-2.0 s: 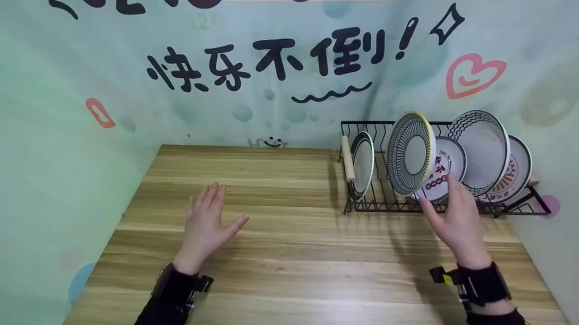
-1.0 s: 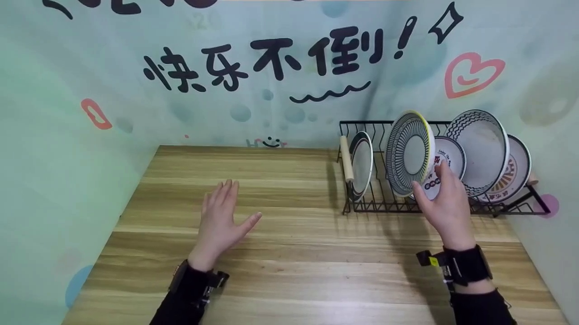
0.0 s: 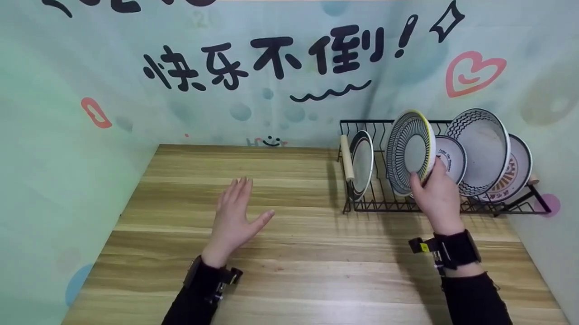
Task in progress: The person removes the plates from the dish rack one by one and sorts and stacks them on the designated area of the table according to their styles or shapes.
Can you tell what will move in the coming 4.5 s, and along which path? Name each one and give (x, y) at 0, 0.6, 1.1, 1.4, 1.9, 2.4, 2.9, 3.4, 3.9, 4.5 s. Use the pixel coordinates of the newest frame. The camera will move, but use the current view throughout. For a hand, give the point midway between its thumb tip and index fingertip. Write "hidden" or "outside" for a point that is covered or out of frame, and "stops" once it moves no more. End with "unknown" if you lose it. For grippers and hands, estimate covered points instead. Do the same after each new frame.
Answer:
yellow-rimmed plate with blue radial stripes: (412, 153) (410, 152) (410, 153) (413, 153) (420, 154) (436, 145) (445, 133) (440, 131) (419, 134) (389, 142)
right hand: (421, 159) (423, 168) (424, 168) (429, 166) (443, 169) (462, 164) (468, 156) (462, 151) (444, 153) (417, 156)

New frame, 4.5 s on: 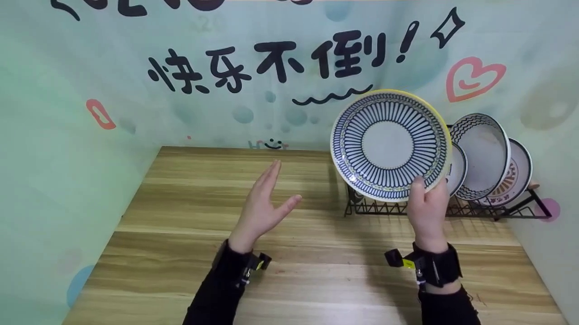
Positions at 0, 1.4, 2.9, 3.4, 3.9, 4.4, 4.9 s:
yellow-rimmed plate with blue radial stripes: (391, 145) (342, 169) (330, 178) (321, 179) (305, 171) (285, 165) (264, 159)
left hand: (288, 172) (298, 175) (288, 184) (280, 183) (265, 177) (247, 172) (229, 170)
right hand: (419, 160) (377, 170) (362, 177) (366, 173) (380, 166) (400, 160) (416, 158)

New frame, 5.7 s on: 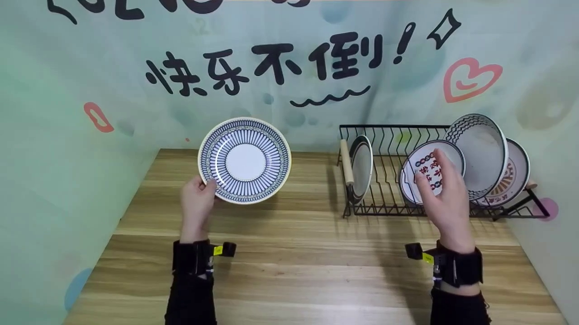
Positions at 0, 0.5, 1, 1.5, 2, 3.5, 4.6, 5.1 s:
yellow-rimmed plate with blue radial stripes: (244, 161) (235, 163) (228, 165) (222, 170) (217, 175) (216, 182) stops
left hand: (214, 172) (206, 176) (202, 180) (197, 184) (195, 187) (191, 191) (172, 185) (169, 179)
right hand: (426, 155) (427, 157) (443, 160) (447, 162) (462, 162) (495, 155) (498, 154) (502, 154)

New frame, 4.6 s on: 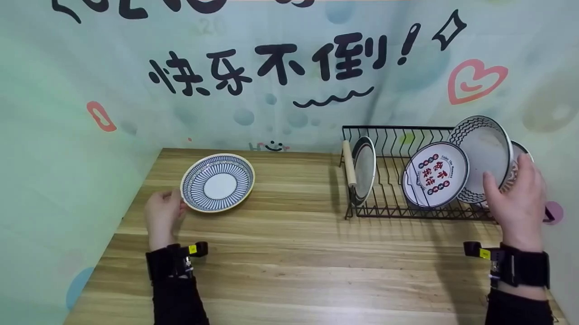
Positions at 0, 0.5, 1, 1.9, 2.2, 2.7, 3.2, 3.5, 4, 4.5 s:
left hand: (174, 184) (171, 179) (186, 175) (203, 172) (209, 172) (218, 172) (231, 173) (236, 174) (245, 174) (255, 175)
right hand: (503, 157) (507, 156) (505, 156) (496, 162) (497, 163) (496, 163) (499, 169) (500, 173) stops

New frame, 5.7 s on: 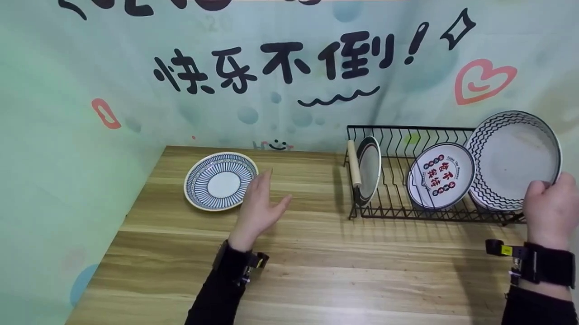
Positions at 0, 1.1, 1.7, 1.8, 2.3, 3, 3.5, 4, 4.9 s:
white plate with black wavy border: (513, 161) (531, 139) (511, 137) (508, 137) (482, 138) (453, 144) (435, 149) (412, 155) (380, 166)
right hand: (548, 177) outside (546, 157) (539, 158) (513, 158) (485, 160) (469, 161) (449, 162) (413, 169)

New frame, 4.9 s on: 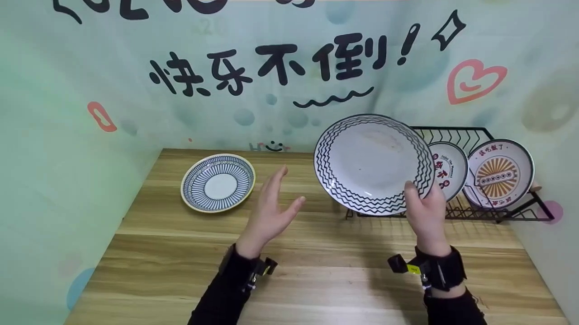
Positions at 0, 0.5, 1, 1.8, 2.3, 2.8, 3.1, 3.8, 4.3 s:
white plate with black wavy border: (375, 165) (357, 174) (344, 181) (339, 186) (339, 187) (337, 188) (335, 188) (329, 188) (311, 180)
left hand: (293, 175) (298, 177) (299, 177) (296, 183) (295, 188) (293, 190) (291, 191) (284, 192) (270, 186)
right hand: (407, 168) (390, 176) (378, 180) (374, 181) (374, 182) (372, 182) (368, 183) (367, 180) (370, 174)

